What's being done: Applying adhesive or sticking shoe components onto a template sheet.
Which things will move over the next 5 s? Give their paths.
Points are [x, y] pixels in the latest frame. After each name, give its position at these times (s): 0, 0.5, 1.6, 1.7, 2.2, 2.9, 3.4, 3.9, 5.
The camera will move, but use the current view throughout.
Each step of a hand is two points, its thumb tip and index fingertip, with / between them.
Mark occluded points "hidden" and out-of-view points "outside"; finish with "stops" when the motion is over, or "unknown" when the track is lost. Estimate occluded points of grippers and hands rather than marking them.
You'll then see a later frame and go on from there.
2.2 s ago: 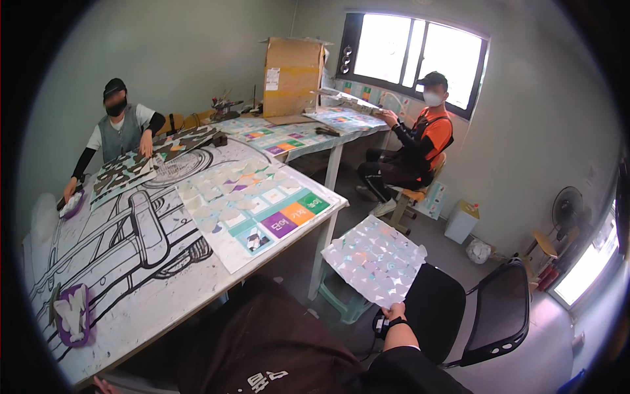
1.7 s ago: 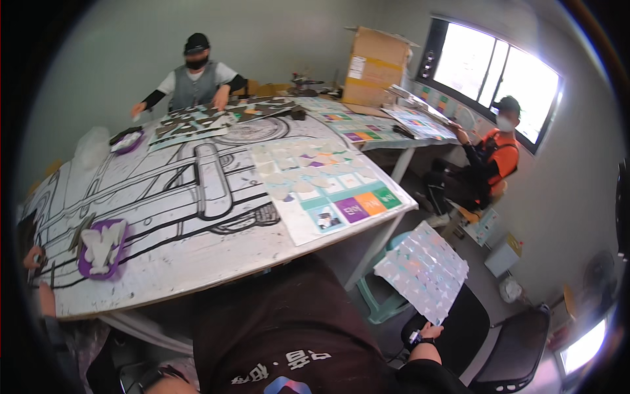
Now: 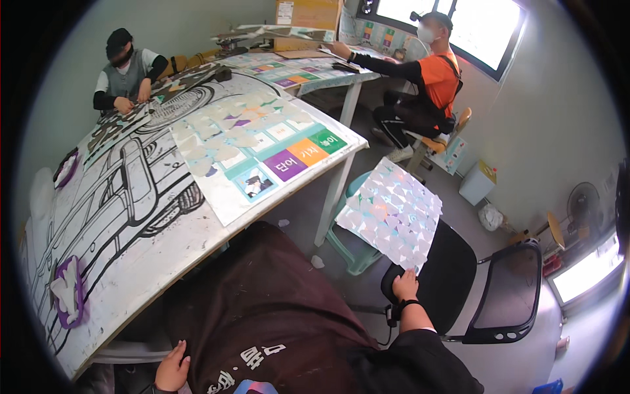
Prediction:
template sheet covered with pale shoe pieces: [391, 214] [377, 26] stops
template sheet with colorful Korean title and shoe pieces: [251, 148] [251, 148] [216, 168] [180, 193] [142, 203] [134, 202] stops
black wired wrist camera with strap: hidden outside [176, 320] [154, 358] [158, 353] [166, 345] [178, 350] [177, 353] [183, 359]
left hand: [187, 361]/[183, 343] [187, 352]/[181, 334] [211, 267]/[193, 244] [174, 298]/[156, 280] [132, 312]/[117, 295] [72, 267]/[53, 251] [109, 269]/[84, 255] [129, 287]/[111, 257] [121, 308]/[105, 272]
right hand: [399, 277]/[410, 267] [328, 253]/[331, 245] [310, 160]/[318, 144] [265, 182]/[272, 160] [220, 209]/[218, 189] [172, 356]/[153, 322] [195, 359]/[184, 351] [198, 357]/[184, 348] [209, 366]/[194, 355]

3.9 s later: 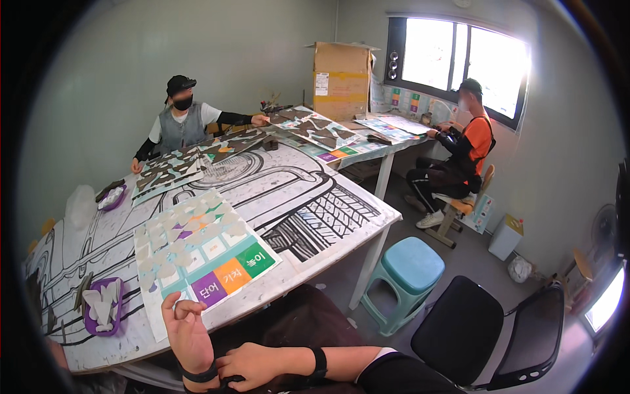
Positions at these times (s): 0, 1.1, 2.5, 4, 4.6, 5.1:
black wired wrist camera with strap: [222, 379] [227, 385] hidden [257, 352] [266, 362] [284, 359]
left hand: [191, 317]/[176, 291] [181, 333]/[169, 301] [294, 359]/[317, 346] [259, 305]/[262, 298] [282, 329]/[285, 326] [294, 341]/[296, 335]
right hand: [237, 387]/[225, 378] outside/[233, 385] [261, 383]/[246, 375] [271, 360]/[262, 357] [277, 361]/[269, 361] [274, 346]/[267, 350]

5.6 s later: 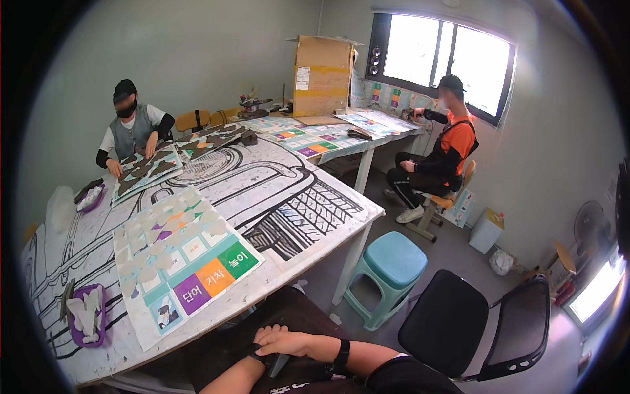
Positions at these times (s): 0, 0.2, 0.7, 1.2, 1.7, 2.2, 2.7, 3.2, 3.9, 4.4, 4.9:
black wired wrist camera with strap: [274, 362] [282, 364] [279, 362] [279, 353] [277, 353] [273, 352] [261, 350] [259, 350] [261, 356] [265, 341] [257, 359]
left hand: [262, 326]/[268, 319] [271, 329]/[277, 322] [277, 334]/[283, 326] [291, 331]/[299, 323] [291, 344]/[300, 337] [274, 343]/[284, 337] [252, 319]/[253, 315] [262, 335]/[261, 322] [262, 356]/[257, 328] [258, 360]/[260, 351] [268, 373]/[251, 351]
right hand: [254, 355]/[256, 356] [255, 357]/[261, 346] [254, 347]/[255, 338] [259, 334]/[262, 326] [255, 336]/[257, 326] [267, 335]/[270, 326] [255, 354]/[255, 342] [259, 358]/[260, 353] [262, 364]/[255, 354] [264, 350]/[260, 346] [268, 363]/[253, 348]

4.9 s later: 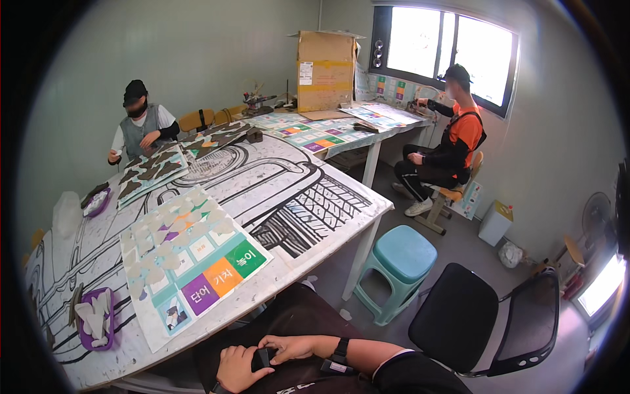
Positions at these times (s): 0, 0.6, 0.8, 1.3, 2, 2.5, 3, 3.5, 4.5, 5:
black wired wrist camera with strap: [263, 359] [254, 367] [180, 381] [112, 358] [128, 346] [125, 348] [117, 320] [127, 321] stops
left hand: [274, 372]/[256, 351] [248, 379]/[243, 375] [174, 384]/[171, 381] [102, 361]/[100, 358] [116, 340]/[116, 340] [111, 336]/[105, 331] [105, 308]/[103, 303] [111, 307]/[111, 305] [138, 343]/[107, 331] [316, 351]/[319, 340]
right hand: [274, 362]/[258, 347] [274, 357]/[260, 349] [273, 352]/[259, 347] [284, 317]/[300, 331] [276, 326]/[282, 335] [275, 328]/[280, 336] [279, 323]/[284, 333] stops

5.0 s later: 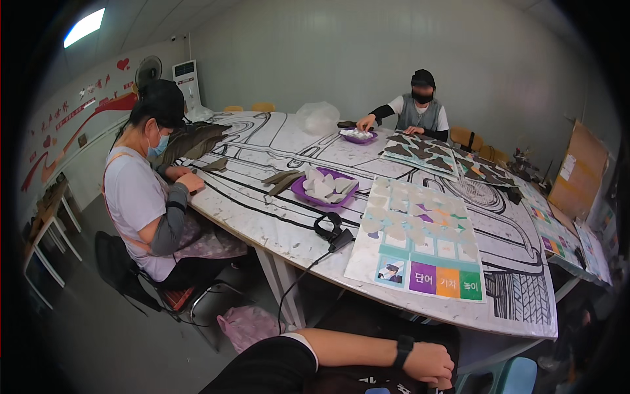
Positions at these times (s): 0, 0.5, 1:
left hand: [433, 383]/[443, 378] [426, 380]/[439, 378] [167, 228]/[154, 212]

